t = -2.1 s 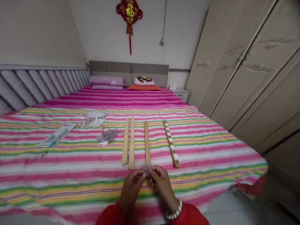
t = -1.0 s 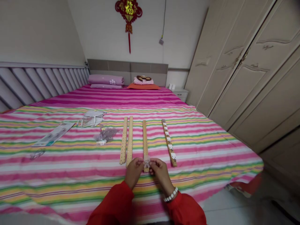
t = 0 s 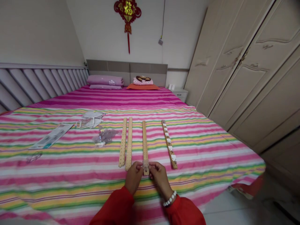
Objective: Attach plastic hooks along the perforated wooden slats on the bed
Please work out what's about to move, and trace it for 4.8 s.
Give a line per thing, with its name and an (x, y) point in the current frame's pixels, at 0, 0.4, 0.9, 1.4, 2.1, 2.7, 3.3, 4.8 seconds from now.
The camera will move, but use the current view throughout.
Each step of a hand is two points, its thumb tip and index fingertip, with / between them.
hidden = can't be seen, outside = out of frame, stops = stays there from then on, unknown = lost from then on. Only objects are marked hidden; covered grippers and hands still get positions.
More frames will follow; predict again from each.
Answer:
clear plastic adhesive hook: hidden hidden hidden hidden hidden (119, 151) (146, 164) (147, 153)
left hand: (145, 167)/(143, 167) (145, 162)/(144, 166) (150, 160)/(144, 166) (148, 157)/(143, 165) unknown
right hand: (148, 165)/(148, 165) (149, 165)/(148, 171) (148, 170)/(148, 171) (147, 171)/(148, 171) (156, 167)/(155, 168) (149, 165)/(149, 167) (153, 157)/(149, 164) (149, 153)/(150, 155)

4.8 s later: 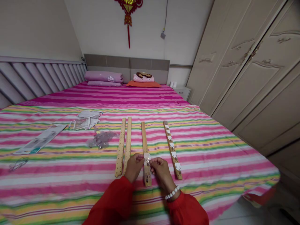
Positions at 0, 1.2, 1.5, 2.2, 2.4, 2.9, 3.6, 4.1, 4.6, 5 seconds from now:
clear plastic adhesive hook: hidden hidden hidden hidden hidden hidden (99, 148) (112, 153) (104, 150) (106, 149)

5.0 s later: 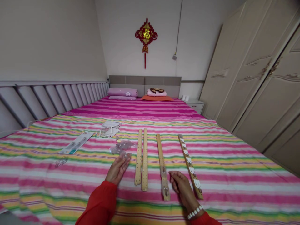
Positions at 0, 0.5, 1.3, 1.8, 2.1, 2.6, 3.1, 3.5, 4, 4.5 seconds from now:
clear plastic adhesive hook: (127, 156) (128, 156) (132, 158) (133, 159) (133, 161) (133, 157) (131, 158) (135, 158) stops
left hand: (126, 159)/(125, 155) (130, 160)/(129, 157) (133, 161)/(131, 159) (132, 157)/(132, 151) (132, 159)/(130, 154) (130, 155)/(128, 151) (126, 155)/(123, 153) (133, 159)/(133, 155) (130, 160)/(133, 159) (132, 160)/(134, 158)
right hand: (171, 171)/(173, 177) (171, 170)/(173, 176) (138, 160)/(133, 162) (140, 159)/(136, 161) (141, 161)/(136, 163) (141, 162)/(137, 165) (140, 161)/(136, 162) (141, 159)/(139, 159) (139, 162)/(133, 163) (140, 161)/(138, 164)

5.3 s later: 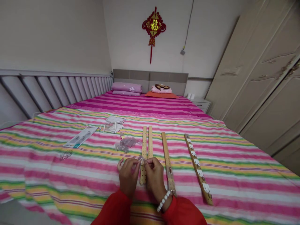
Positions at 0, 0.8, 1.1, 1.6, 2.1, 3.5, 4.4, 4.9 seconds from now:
left hand: (138, 163)/(139, 164) (139, 163)/(138, 159) (139, 163)/(138, 164) (135, 161)/(137, 160) (135, 163)/(136, 160) (136, 165)/(137, 167) (141, 168)/(142, 166) (141, 169)/(141, 169)
right hand: (145, 161)/(146, 165) (145, 162)/(146, 167) (146, 163)/(145, 168) (143, 162)/(143, 167) (143, 163)/(140, 165) (145, 165)/(140, 167) (148, 164)/(143, 164) (147, 166)/(143, 165)

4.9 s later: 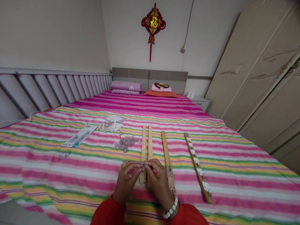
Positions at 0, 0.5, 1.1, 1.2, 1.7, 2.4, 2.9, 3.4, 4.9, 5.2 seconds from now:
clear plastic adhesive hook: (143, 166) (143, 164) (145, 165) (145, 165) (143, 167) (143, 169) (145, 168) (144, 169) (167, 167) (173, 167)
left hand: (141, 168)/(141, 168) (141, 167)/(141, 166) (143, 168)/(142, 168) (143, 168)/(143, 169) (142, 167)/(143, 170) (141, 170)/(140, 172) (145, 173)/(145, 172) (143, 171)/(143, 174) (166, 168)/(163, 169) (172, 163)/(172, 162)
right hand: (147, 165)/(143, 164) (146, 168)/(144, 171) (148, 167)/(144, 168) (148, 166)/(145, 169) (149, 165)/(145, 161) (148, 168)/(145, 171) (152, 168)/(147, 168) (148, 170)/(144, 171) (171, 172)/(171, 166) (176, 164)/(174, 164)

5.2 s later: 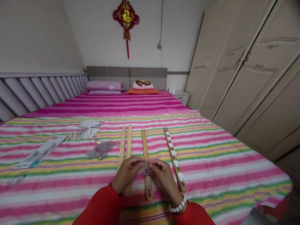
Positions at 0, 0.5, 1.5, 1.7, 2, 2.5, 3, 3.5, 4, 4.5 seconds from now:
clear plastic adhesive hook: (146, 167) (148, 153) (147, 158) stops
left hand: (145, 163)/(146, 162) (149, 148)/(147, 146) (145, 156)/(144, 152) (145, 156)/(143, 153) (144, 157)/(146, 154) (148, 161)/(149, 158) (149, 162)/(149, 156) (120, 151)/(121, 149) (113, 144)/(115, 145) (120, 147)/(119, 148)
right hand: (148, 164)/(148, 163) (150, 151)/(150, 151) (149, 157)/(150, 155) (150, 157)/(150, 154) (149, 157)/(146, 153) (146, 160)/(145, 154) (149, 161)/(146, 154) (152, 160)/(150, 154) stops

